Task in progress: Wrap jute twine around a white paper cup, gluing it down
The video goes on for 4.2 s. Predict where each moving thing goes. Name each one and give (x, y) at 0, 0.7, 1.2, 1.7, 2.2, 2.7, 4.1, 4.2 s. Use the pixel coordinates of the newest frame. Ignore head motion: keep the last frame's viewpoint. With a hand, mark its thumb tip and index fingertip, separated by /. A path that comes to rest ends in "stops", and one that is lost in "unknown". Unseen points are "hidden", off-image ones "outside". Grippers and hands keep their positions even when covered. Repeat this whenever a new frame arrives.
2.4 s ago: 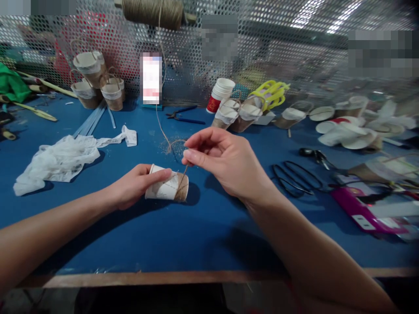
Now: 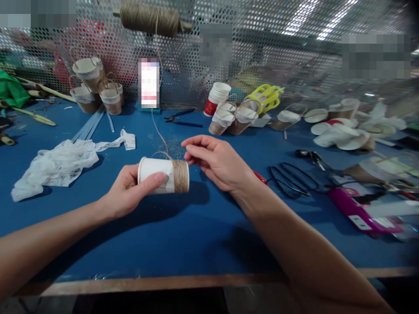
white paper cup partly wrapped in twine: (164, 175) (160, 170) (162, 178) (165, 173) (158, 176) (168, 186) (160, 175) (159, 175)
strand of jute twine: (164, 143) (158, 137) (159, 139) (160, 140) (161, 139) (161, 140) (145, 142) (145, 142)
left hand: (165, 176)/(171, 177) (163, 163)/(167, 166) (162, 160)/(169, 165) (169, 170)/(173, 170) (168, 165)/(169, 169) (174, 194)/(171, 197) (166, 171)/(167, 173) (167, 171)/(167, 174)
right hand: (186, 147)/(184, 146) (184, 147)/(182, 146) (172, 184)/(172, 158) (179, 175)/(177, 160) (177, 183)/(172, 165) (168, 160)/(169, 173) (213, 156)/(216, 158) (212, 154)/(213, 154)

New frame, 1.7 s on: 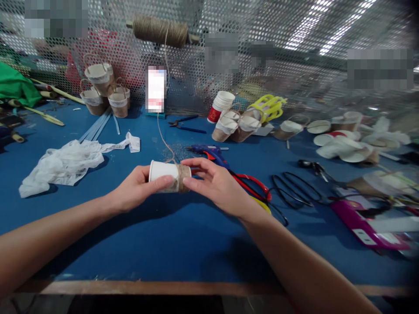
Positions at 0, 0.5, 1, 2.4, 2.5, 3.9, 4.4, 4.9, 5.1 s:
white paper cup partly wrapped in twine: (170, 177) (162, 180) (171, 189) (163, 178) (163, 179) (166, 178) stops
blue hot glue gun: (211, 154) (211, 154) (211, 154) (212, 153) (211, 153) hidden (221, 179) (219, 184) (217, 186)
strand of jute twine: (166, 144) (168, 144) (167, 144) (151, 146) stops
left hand: (174, 174)/(177, 174) (172, 169)/(173, 173) (177, 197)/(174, 200) (170, 175)/(170, 177) (170, 175)/(170, 178) (172, 178)/(173, 181) (173, 178)/(178, 177) (172, 176)/(174, 181) (174, 173)/(179, 174)
right hand: (184, 179)/(182, 164) (181, 187)/(177, 169) (173, 164)/(172, 177) (216, 162)/(219, 164) (215, 160)/(216, 160) unknown

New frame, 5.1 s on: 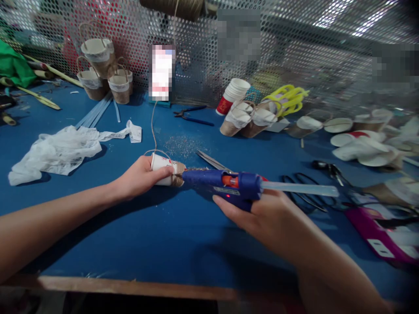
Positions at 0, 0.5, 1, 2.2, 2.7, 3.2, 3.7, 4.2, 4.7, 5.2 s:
blue hot glue gun: (226, 185) (225, 185) (223, 182) (222, 187) (225, 186) (224, 183) (224, 185) (222, 185) (226, 179) (223, 174)
left hand: (177, 168)/(182, 169) (177, 167)/(181, 167) (177, 164)/(180, 168) (176, 164)/(179, 170) (176, 165)/(179, 168) (177, 165)/(180, 168) (176, 165)/(179, 168) (176, 165)/(179, 169) (176, 170)/(181, 170) (175, 172)/(177, 177)
right hand: (226, 194)/(222, 206) (224, 193)/(217, 200) (226, 196)/(212, 196) (231, 196)/(214, 198) (226, 194)/(218, 198) (236, 194)/(213, 195) (243, 197)/(214, 197) (245, 197)/(216, 197) (247, 192)/(216, 192) (236, 185)/(215, 186)

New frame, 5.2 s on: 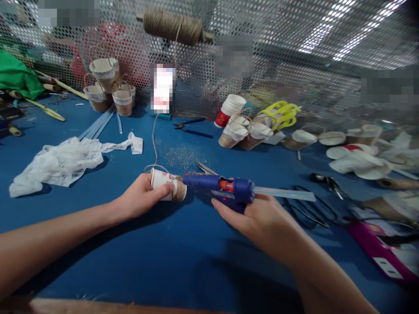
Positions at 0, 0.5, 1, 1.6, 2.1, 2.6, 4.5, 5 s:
blue hot glue gun: (223, 188) (224, 189) (225, 193) (225, 198) (225, 198) (221, 204) (226, 195) (220, 206)
left hand: (175, 185)/(177, 190) (176, 185)/(178, 189) (176, 185)/(177, 190) (177, 182)/(184, 183) (177, 180)/(182, 183) stops
right hand: (236, 201)/(215, 200) (245, 205)/(215, 203) unknown

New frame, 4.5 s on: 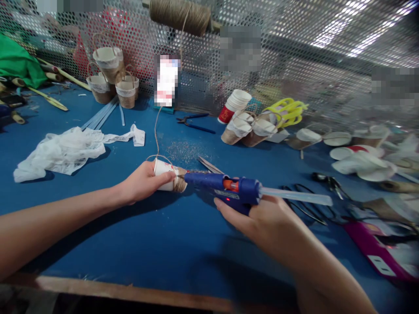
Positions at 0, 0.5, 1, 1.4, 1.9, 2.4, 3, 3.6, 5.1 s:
white paper cup partly wrapped in twine: (170, 176) (170, 175) (168, 171) (169, 177) (176, 190) (176, 191) (179, 195) (178, 193) (166, 177)
blue hot glue gun: (227, 188) (221, 197) (255, 150) (229, 144) (232, 152) stops
strand of jute twine: (156, 140) (156, 140) (156, 140) (156, 140) (160, 144) (172, 145) (181, 142) (182, 144) (178, 140)
left hand: (178, 173)/(183, 176) (177, 172)/(182, 174) (175, 171)/(176, 174) (174, 181)/(170, 188) (177, 200)/(171, 207) (182, 193)/(183, 196) (185, 199)/(186, 203) (183, 195)/(186, 199) (172, 163)/(178, 168)
right hand: (247, 201)/(216, 202) (241, 209)/(218, 211) (237, 162)/(239, 167) (224, 146)/(232, 156) (173, 179)/(171, 175) (195, 168)/(193, 158) (194, 167)/(188, 161) (200, 165)/(193, 160) (184, 177)/(182, 164)

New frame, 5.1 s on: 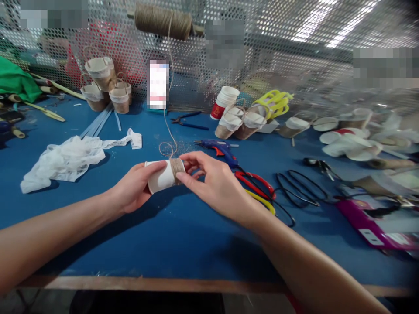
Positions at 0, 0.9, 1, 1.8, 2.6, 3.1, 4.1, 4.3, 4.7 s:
white paper cup partly wrapped in twine: (165, 174) (170, 170) (171, 169) (172, 177) (168, 172) (167, 172) (169, 169) (165, 165) (165, 166)
blue hot glue gun: (221, 149) (221, 149) (221, 149) (221, 149) (221, 149) (221, 149) (244, 144) (231, 167) (222, 172)
strand of jute twine: (173, 140) (171, 134) (172, 133) (174, 137) (175, 137) (175, 136) (163, 138) stops
left hand: (169, 161)/(175, 165) (175, 172)/(182, 169) (176, 175)/(183, 172) (178, 167)/(181, 170) (173, 168)/(174, 170) (172, 169)/(173, 171) (171, 173)/(173, 175) (168, 171)/(170, 173) (168, 172)/(169, 175)
right hand: (181, 173)/(178, 161) (184, 176)/(186, 152) (186, 175)/(187, 152) (191, 183)/(189, 172) (224, 139)/(222, 136) (228, 141)/(223, 143) (221, 161)/(222, 165) (208, 181)/(210, 184) (206, 182)/(210, 188)

